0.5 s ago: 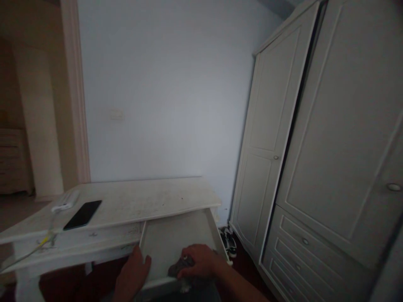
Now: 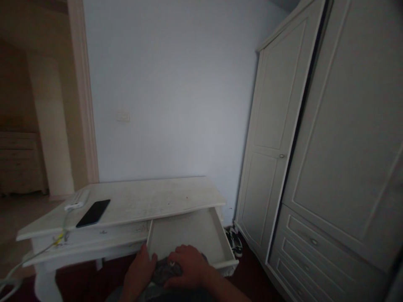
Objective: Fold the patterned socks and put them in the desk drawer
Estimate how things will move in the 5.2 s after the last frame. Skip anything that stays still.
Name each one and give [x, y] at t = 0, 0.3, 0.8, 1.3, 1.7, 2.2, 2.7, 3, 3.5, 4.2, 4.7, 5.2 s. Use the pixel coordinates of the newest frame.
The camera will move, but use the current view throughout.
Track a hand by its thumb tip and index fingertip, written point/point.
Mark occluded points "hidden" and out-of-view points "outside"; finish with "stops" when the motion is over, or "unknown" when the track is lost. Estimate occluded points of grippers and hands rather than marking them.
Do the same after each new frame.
grey-brown patterned sock bundle: [165, 272] [189, 264] [195, 261] [194, 263] [161, 276] [201, 263] [170, 273] [199, 268] [142, 278] [170, 240] [164, 233] [154, 229]
right hand: [164, 295]/[169, 265] [191, 282]/[192, 257] [195, 279]/[197, 255] [193, 280]/[195, 256] [154, 299]/[157, 268] [205, 282]/[203, 255] [175, 290]/[172, 266] [205, 279]/[202, 261] [136, 294]/[144, 270] [171, 220]/[167, 225] [171, 238]/[174, 224] [184, 272]/[190, 268]

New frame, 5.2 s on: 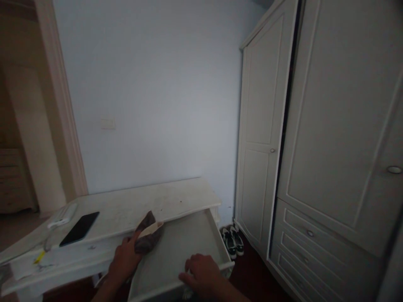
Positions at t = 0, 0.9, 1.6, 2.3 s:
grey-brown patterned sock bundle: [147, 236] [150, 243] [146, 274] [145, 243]
left hand: [142, 246]/[141, 231] [136, 253]/[149, 239] [137, 280]/[146, 270] [156, 253]/[164, 248]
right hand: [178, 277]/[185, 272] [176, 290]/[188, 276] stops

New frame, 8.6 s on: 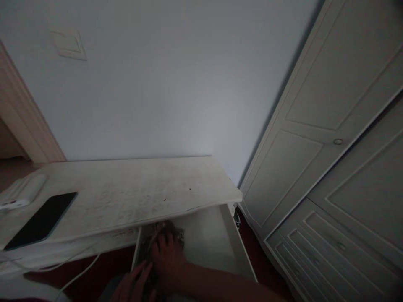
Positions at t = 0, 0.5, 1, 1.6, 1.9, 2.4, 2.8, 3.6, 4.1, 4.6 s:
grey-brown patterned sock bundle: [162, 241] [185, 228] [187, 230] [146, 258] [137, 243] outside outside [229, 217] outside [134, 257]
right hand: [150, 289]/[152, 238] [190, 230]/[187, 213] [187, 233]/[190, 210] [138, 271]/[140, 249] [132, 254]/[143, 231] outside outside [226, 219]/[225, 209] outside/[194, 289] [126, 265]/[132, 238]

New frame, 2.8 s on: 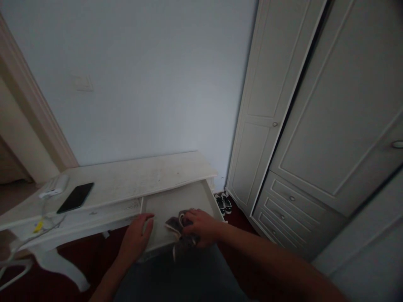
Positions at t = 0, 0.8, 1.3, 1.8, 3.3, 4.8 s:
grey-brown patterned sock bundle: [183, 233] [208, 188] [184, 234] [140, 216] [155, 228] [206, 229]
left hand: [150, 222]/[153, 219] [157, 230]/[162, 230] [151, 223]/[156, 219] [123, 217]/[125, 213] [148, 229]/[150, 224] [141, 226]/[146, 222]
right hand: [195, 247]/[182, 237] [205, 189]/[205, 184] [185, 244]/[182, 227] [136, 220]/[138, 205] [149, 235]/[148, 224] [214, 239]/[205, 225]

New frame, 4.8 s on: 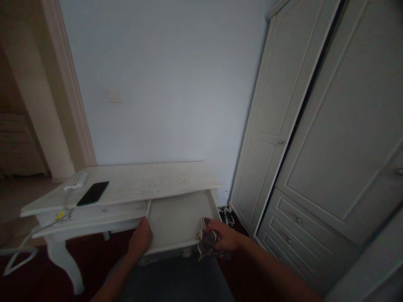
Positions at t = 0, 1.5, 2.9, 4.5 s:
grey-brown patterned sock bundle: [207, 239] [157, 252] [211, 209] [212, 205]
right hand: [214, 251]/[206, 235] [164, 264]/[158, 243] [211, 205]/[211, 198] [213, 199]/[213, 196]

